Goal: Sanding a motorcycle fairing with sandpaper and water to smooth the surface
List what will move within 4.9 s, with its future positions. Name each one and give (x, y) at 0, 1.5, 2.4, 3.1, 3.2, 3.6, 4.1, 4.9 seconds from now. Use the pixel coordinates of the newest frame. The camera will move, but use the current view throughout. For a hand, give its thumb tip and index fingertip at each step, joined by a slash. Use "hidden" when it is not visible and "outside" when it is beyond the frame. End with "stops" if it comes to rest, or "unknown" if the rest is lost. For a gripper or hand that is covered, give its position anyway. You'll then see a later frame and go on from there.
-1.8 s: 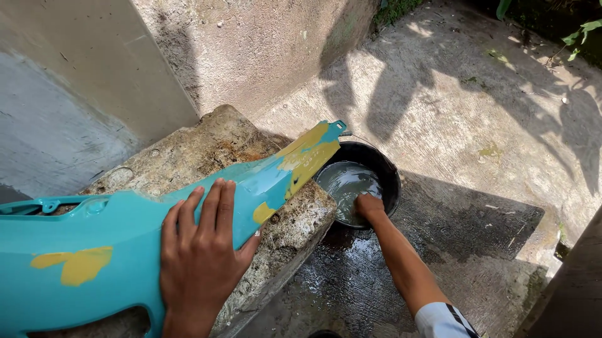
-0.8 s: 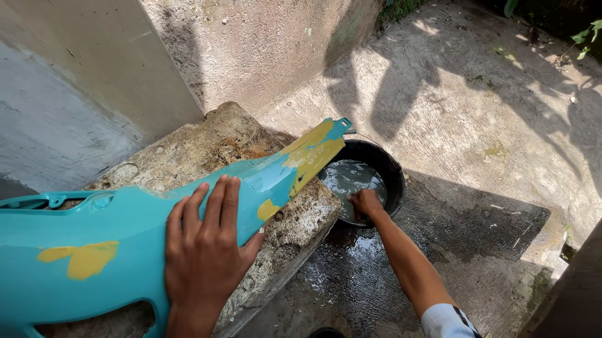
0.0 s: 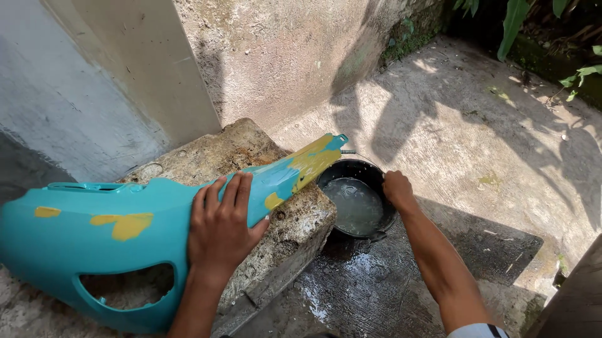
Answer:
folded reddish-brown sandpaper: hidden (391, 187) (353, 151) (328, 184) (324, 184) (311, 190) (310, 193) (312, 186)
right hand: (382, 189)/(386, 186) (381, 184)/(387, 181) (348, 166)/(347, 151) (333, 187)/(316, 178) (329, 187)/(312, 181) (319, 192)/(300, 186) (317, 191)/(298, 186) (320, 185)/(303, 180)

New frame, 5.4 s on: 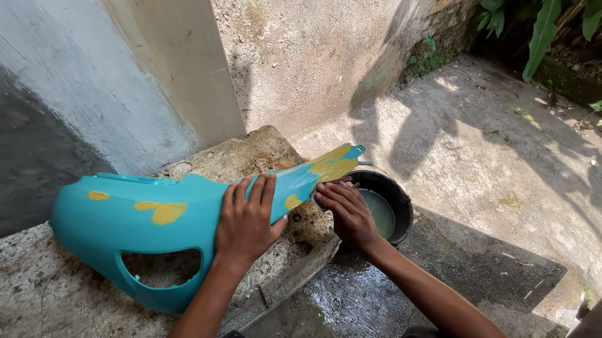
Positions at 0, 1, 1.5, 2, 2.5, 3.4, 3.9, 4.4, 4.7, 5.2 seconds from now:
folded reddish-brown sandpaper: (323, 198) (319, 196) (322, 195) (326, 191) (333, 186) (329, 188) (333, 185) (334, 182) (324, 191) (331, 187)
right hand: (330, 196)/(315, 191) (327, 195)/(311, 192) (330, 192)/(315, 190) (336, 189)/(320, 189) (343, 186)/(327, 185) (338, 187)/(324, 187) (342, 184)/(328, 184) (344, 183)/(329, 182) (337, 188)/(320, 190) (344, 186)/(326, 187)

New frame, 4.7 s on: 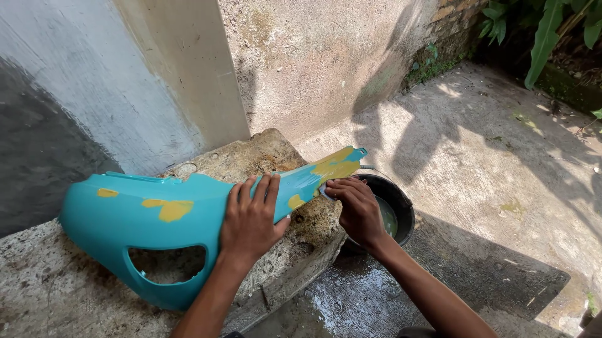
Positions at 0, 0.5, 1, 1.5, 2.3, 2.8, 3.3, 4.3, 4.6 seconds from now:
right hand: (341, 189)/(325, 190) (348, 187)/(330, 188) (350, 185)/(332, 187) (351, 185)/(335, 184) (346, 189)/(328, 188) (348, 186)/(331, 187) (350, 186)/(333, 185) (346, 187)/(330, 188) (341, 189)/(324, 191)

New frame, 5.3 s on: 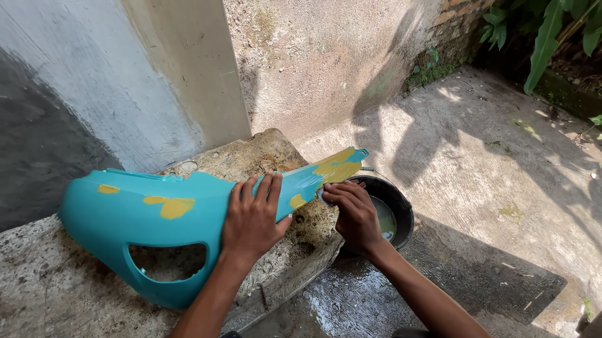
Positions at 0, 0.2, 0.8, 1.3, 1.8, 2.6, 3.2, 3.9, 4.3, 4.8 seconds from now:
folded reddish-brown sandpaper: (326, 195) (325, 195) (338, 185) (341, 185) (336, 186) (329, 192) (338, 187) (318, 202) stops
right hand: (339, 193)/(322, 195) (339, 192)/(321, 193) (351, 185)/(334, 185) (353, 186)/(336, 184) (348, 186)/(333, 185) (341, 191)/(324, 192) (351, 189)/(333, 187) (335, 198)/(315, 201) stops

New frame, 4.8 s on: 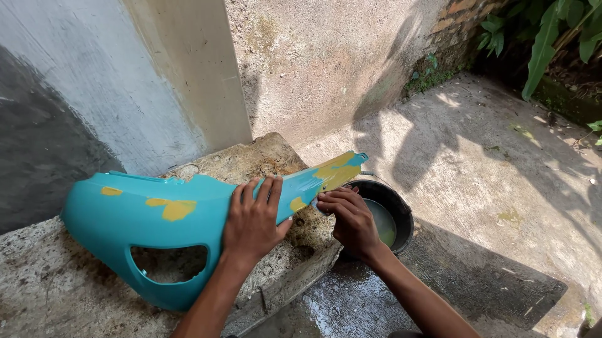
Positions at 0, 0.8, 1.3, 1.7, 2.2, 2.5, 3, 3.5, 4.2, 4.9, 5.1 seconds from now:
folded reddish-brown sandpaper: (322, 204) (335, 190) (335, 191) (338, 188) (335, 189) (321, 201) (327, 198) (328, 199) (319, 212) (320, 212) (328, 206)
right hand: (337, 199)/(320, 203) (348, 189)/(331, 190) (347, 191)/(331, 191) (349, 187)/(334, 188) (346, 188)/(331, 189) (333, 197)/(319, 200) (339, 195)/(323, 197) (339, 197)/(324, 198) (332, 216)/(320, 190) (334, 218)/(322, 189) (339, 215)/(325, 186)

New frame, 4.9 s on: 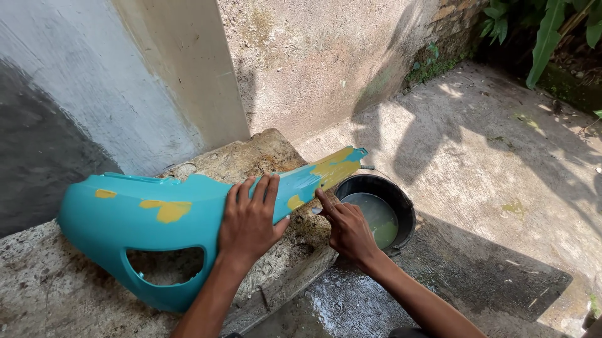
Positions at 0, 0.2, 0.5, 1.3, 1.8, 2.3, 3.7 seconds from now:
turquoise motorcycle fairing with yellow patches: (204, 212) (204, 213) (204, 213) (204, 217) (201, 220) (198, 226) (197, 223)
folded reddish-brown sandpaper: (318, 210) (326, 204) (342, 188) (377, 216) (361, 224) (344, 229) (355, 197)
left hand: (285, 217)/(274, 178) (284, 216)/(273, 177) (284, 217)/(274, 178) (283, 224)/(275, 186) (281, 227)/(273, 187) (290, 224)/(281, 190) (279, 230)/(259, 198)
right hand: (333, 217)/(320, 188) (338, 213)/(323, 184) (347, 204)/(346, 175) (395, 207)/(396, 214) (367, 224)/(371, 211) (338, 233)/(337, 224) (354, 215)/(354, 194)

